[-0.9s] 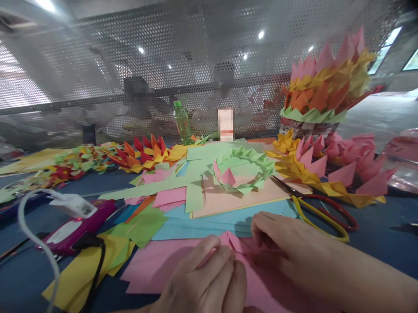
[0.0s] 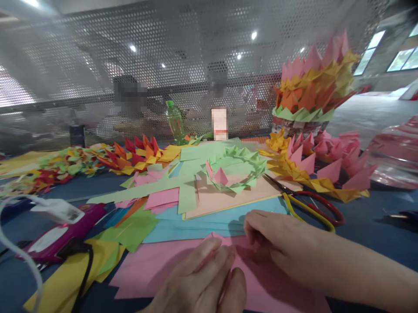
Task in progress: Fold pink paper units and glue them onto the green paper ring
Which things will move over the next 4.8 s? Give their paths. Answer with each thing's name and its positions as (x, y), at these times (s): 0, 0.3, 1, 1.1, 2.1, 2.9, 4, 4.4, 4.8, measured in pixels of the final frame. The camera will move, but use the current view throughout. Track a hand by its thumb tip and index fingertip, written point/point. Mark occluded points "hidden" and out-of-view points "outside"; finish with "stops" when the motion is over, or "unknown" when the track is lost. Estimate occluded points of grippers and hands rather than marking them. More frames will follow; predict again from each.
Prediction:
small folded pink paper unit: (225, 243) (224, 243) (226, 247) (225, 247) (218, 260) (227, 240) (208, 227) (218, 246) (220, 243)
left hand: (226, 276)/(237, 276) (227, 283)/(238, 279) (238, 297)/(231, 269) (251, 308)/(230, 267) (224, 272)/(225, 250) (232, 247)/(221, 239) (212, 209)/(201, 228) (226, 237)/(215, 237) (213, 239)/(214, 228)
right hand: (268, 245)/(259, 249) (249, 242)/(250, 244) (249, 247)/(247, 243) (253, 246)/(247, 242) (249, 246)/(238, 254) (229, 254)/(242, 267) (237, 255)/(237, 249) (245, 262)/(235, 267) (242, 249)/(245, 261)

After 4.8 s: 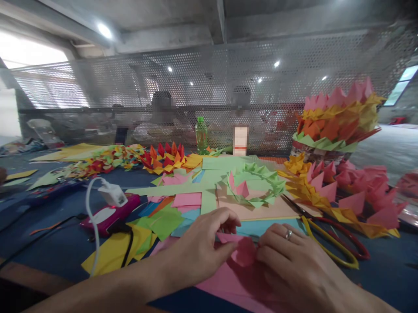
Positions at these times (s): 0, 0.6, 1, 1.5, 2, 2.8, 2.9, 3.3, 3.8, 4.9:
small folded pink paper unit: (240, 249) (250, 265) (246, 262) (245, 259) (244, 257) (240, 260) (240, 260) (238, 259) (237, 258) (240, 263)
left hand: (235, 243)/(237, 233) (239, 288)/(241, 286) (242, 273)/(240, 284) (240, 266)/(239, 270) (235, 263)/(235, 269) (231, 263)/(237, 258) (231, 263)/(238, 259) (225, 262)/(239, 254) (233, 270)/(239, 251) (232, 274)/(245, 261)
right hand: (261, 259)/(263, 271) (255, 272)/(260, 284) (257, 270)/(257, 283) (258, 269)/(260, 281) (259, 263)/(263, 273) (260, 264)/(260, 273) (260, 266)/(260, 272) (263, 266)/(262, 273) (261, 266)/(260, 272) (273, 273)/(255, 265)

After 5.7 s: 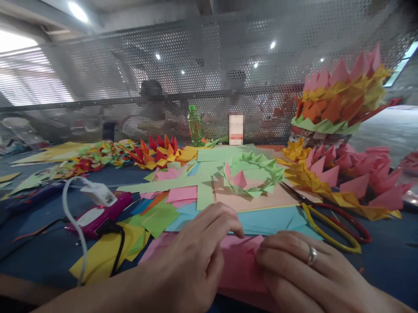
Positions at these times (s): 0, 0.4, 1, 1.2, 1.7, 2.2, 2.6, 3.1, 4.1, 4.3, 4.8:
small folded pink paper unit: (250, 249) (252, 240) (248, 246) (248, 247) (246, 245) (245, 245) (244, 247) (245, 243) (244, 244) (243, 244) (244, 249)
left hand: (213, 250)/(244, 241) (234, 254)/(246, 247) (246, 269)/(244, 276) (246, 269)/(247, 279) (245, 275)/(244, 282) (248, 276)/(246, 283) (246, 276)/(242, 284) (247, 281)/(254, 271) (250, 292)/(242, 282) (249, 293)/(241, 285) (246, 287)/(231, 294)
right hand: (287, 271)/(266, 289) (267, 252)/(259, 258) (256, 253)/(253, 263) (256, 253)/(251, 265) (256, 244)/(263, 255) (257, 241)/(263, 254) (258, 244)/(261, 255) (258, 243)/(260, 254) (260, 243)/(259, 246) (264, 244)/(255, 243) (266, 240)/(254, 238)

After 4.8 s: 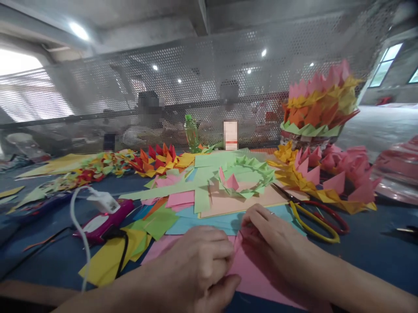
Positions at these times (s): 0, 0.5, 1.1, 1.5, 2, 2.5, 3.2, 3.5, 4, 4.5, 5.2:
small folded pink paper unit: (237, 245) (248, 242) (249, 215) (245, 228) (244, 237) (246, 218) (243, 214) (245, 218) stops
left hand: (237, 277)/(225, 284) (245, 256)/(237, 259) (257, 226)/(240, 232) (253, 239)/(240, 242) (254, 242)/(240, 252) (252, 224)/(244, 248) (250, 216)/(243, 240) (252, 221)/(246, 241) (254, 237)/(249, 245) (251, 237)/(248, 245) (246, 247)/(248, 250)
right hand: (258, 237)/(246, 235) (260, 233)/(258, 235) (265, 190)/(263, 211) (250, 209)/(267, 228) (251, 214)/(266, 234) (247, 218)/(254, 234) (251, 223)/(248, 221) (250, 222)/(252, 231) (255, 225)/(256, 232) stops

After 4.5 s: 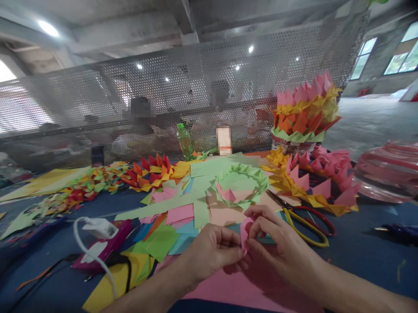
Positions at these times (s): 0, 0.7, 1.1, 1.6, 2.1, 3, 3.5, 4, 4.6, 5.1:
small folded pink paper unit: (246, 235) (245, 234) (245, 235) (248, 234) (249, 233) (250, 235) (254, 232) (254, 231) (256, 225) (254, 228)
left hand: (251, 254)/(249, 260) (247, 264)/(249, 266) (248, 265)/(251, 267) (247, 264)/(249, 264) (254, 259)/(245, 265) (255, 258)/(242, 265) (257, 255)/(242, 265) (251, 258)/(239, 264) (257, 249)/(244, 256) (248, 253)/(237, 257)
right hand: (253, 239)/(254, 246) (253, 240)/(254, 249) (247, 245)/(253, 255) (251, 246)/(255, 257) (250, 244)/(256, 254) (248, 241)/(252, 222) (250, 240)/(254, 215) (250, 236)/(251, 205) (252, 229)/(254, 203) (254, 230)/(253, 207)

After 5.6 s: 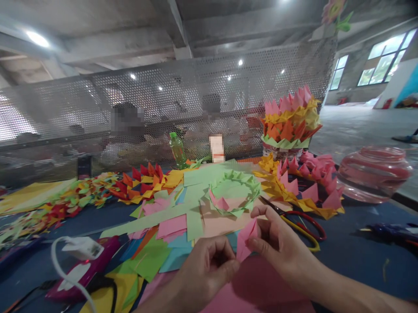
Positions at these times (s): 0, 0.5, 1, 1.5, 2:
small folded pink paper unit: (247, 240) (243, 241) (231, 228) (235, 234) (235, 246)
left hand: (244, 264)/(231, 270) (243, 263)/(236, 262) (233, 235)/(230, 251) (243, 248)/(246, 276) (237, 235)/(235, 251)
right hand: (246, 233)/(251, 222) (244, 231)/(246, 223) (252, 227)/(247, 214) (242, 238)/(245, 252) (242, 245)/(252, 258)

